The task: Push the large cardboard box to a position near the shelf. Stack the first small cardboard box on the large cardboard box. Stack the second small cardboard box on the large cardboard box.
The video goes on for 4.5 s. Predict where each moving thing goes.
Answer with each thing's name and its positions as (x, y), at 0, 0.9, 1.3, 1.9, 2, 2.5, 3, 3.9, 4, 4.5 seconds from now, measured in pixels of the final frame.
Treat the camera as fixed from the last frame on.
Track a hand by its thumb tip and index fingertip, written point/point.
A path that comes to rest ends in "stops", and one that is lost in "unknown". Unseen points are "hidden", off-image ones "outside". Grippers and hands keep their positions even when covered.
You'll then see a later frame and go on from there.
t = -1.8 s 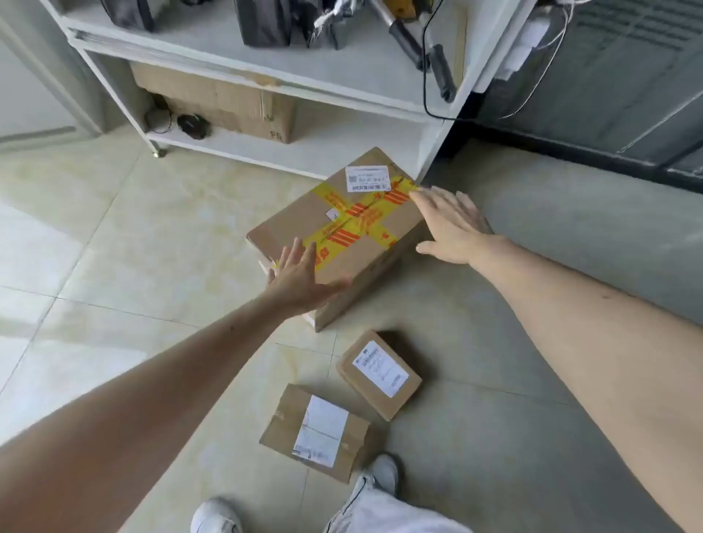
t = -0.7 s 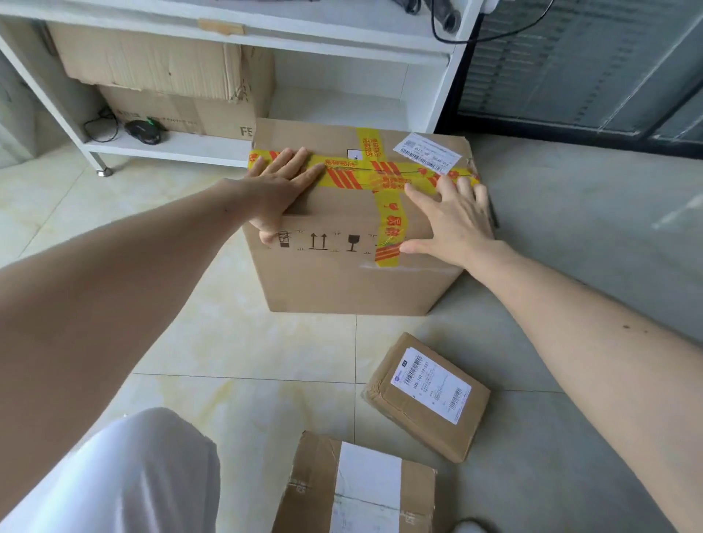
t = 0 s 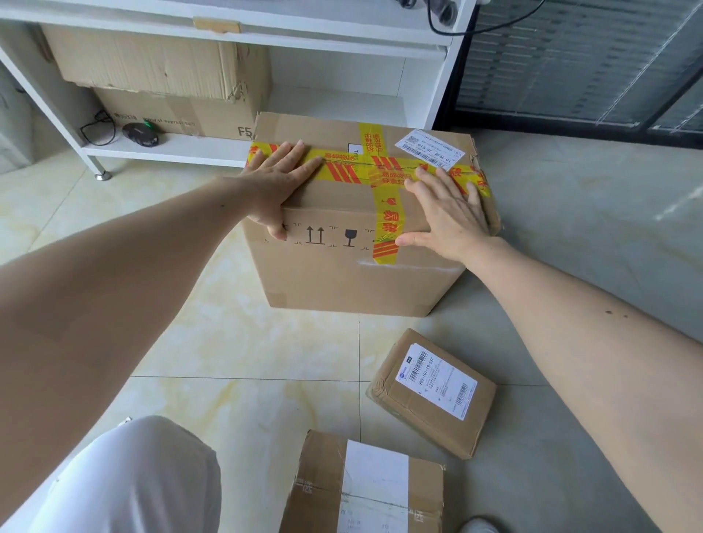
large cardboard box with yellow tape: (362, 211) (380, 232) stops
small cardboard box with clear tape and white label: (366, 490) (366, 490) (361, 504) (318, 361) (314, 325) (325, 92) (328, 127) (319, 123) stops
left hand: (282, 242)/(318, 152) (308, 422)/(242, 423) (322, 479)/(324, 500) (305, 344)/(259, 362) (299, 312)/(251, 310) (318, 86)/(285, 47) (301, 105)/(300, 95) (397, 209)/(351, 178) (403, 283)/(361, 266) (434, 387)/(422, 395)
right hand: (394, 240)/(408, 179) (350, 393)/(356, 369) (334, 457)/(354, 430) (336, 295)/(362, 321) (337, 252)/(369, 286) (381, 60)/(390, 84) (374, 102)/(383, 97) (511, 205)/(503, 211) (509, 251)/(504, 257) (447, 359)/(454, 367)

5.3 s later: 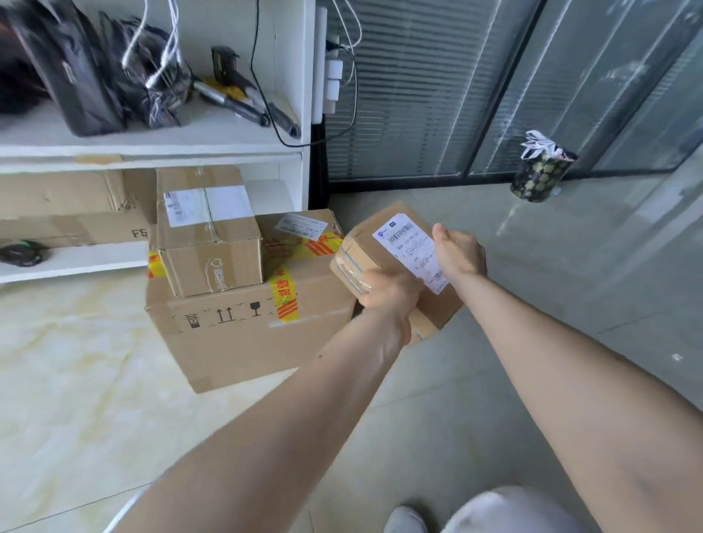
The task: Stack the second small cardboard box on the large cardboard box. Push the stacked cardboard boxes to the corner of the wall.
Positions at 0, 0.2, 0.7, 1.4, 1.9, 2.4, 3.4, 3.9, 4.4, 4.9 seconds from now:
large cardboard box with yellow tape: (258, 313) (258, 313) (258, 313) (258, 313) (258, 313) (260, 303) (351, 285) (387, 245) (407, 200) (409, 168)
small cardboard box with clear tape and white label: (209, 227) (209, 227) (209, 227) (209, 227) (209, 227) (207, 227) (329, 213) (370, 185) (390, 154) (390, 131)
small cardboard box with blue print: (401, 267) (353, 212) (306, 209) (293, 215) (295, 219) (299, 221) (405, 220) (435, 195) (443, 162) (436, 135)
left hand: (418, 281)/(400, 275) (358, 219)/(331, 211) (292, 206)/(292, 202) (238, 209)/(226, 190) (216, 189)/(194, 168) (183, 334)/(148, 251) (292, 281)/(291, 229) (330, 241)/(332, 191) (361, 202)/(359, 157) (369, 174)/(365, 136)
right hand: (440, 226)/(437, 253) (387, 178)/(386, 201) (329, 196)/(336, 194) (315, 200)/(324, 189) (326, 189)/(338, 189) (329, 305)/(338, 234) (408, 296)/(422, 245) (438, 262)/(449, 218) (448, 218)/(456, 180) (440, 182)/(445, 151)

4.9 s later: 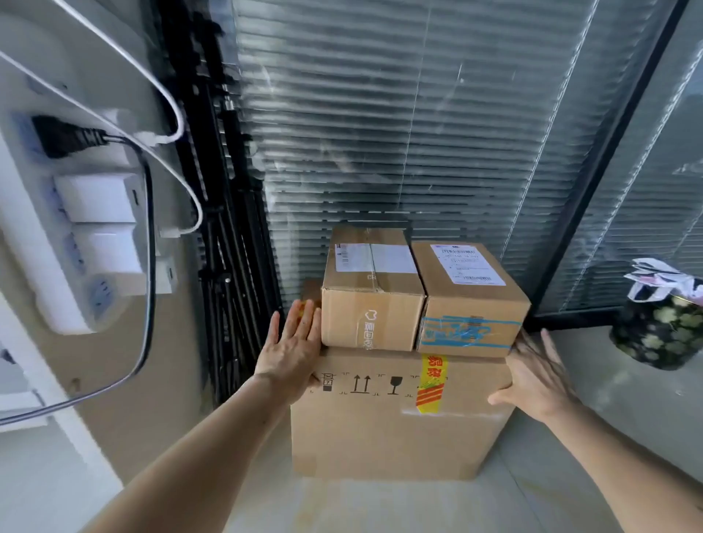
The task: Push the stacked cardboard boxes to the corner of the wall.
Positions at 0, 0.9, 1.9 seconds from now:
large cardboard box with yellow tape: (395, 401) (399, 331) (401, 338)
small cardboard box with clear tape and white label: (371, 288) (381, 254) (381, 253)
small cardboard box with blue print: (468, 297) (451, 252) (450, 249)
left hand: (320, 378)/(314, 302) (342, 321)/(334, 265) (346, 328)/(333, 265)
right hand: (485, 399)/(491, 326) (466, 324)/(472, 277) (470, 322)/(495, 277)

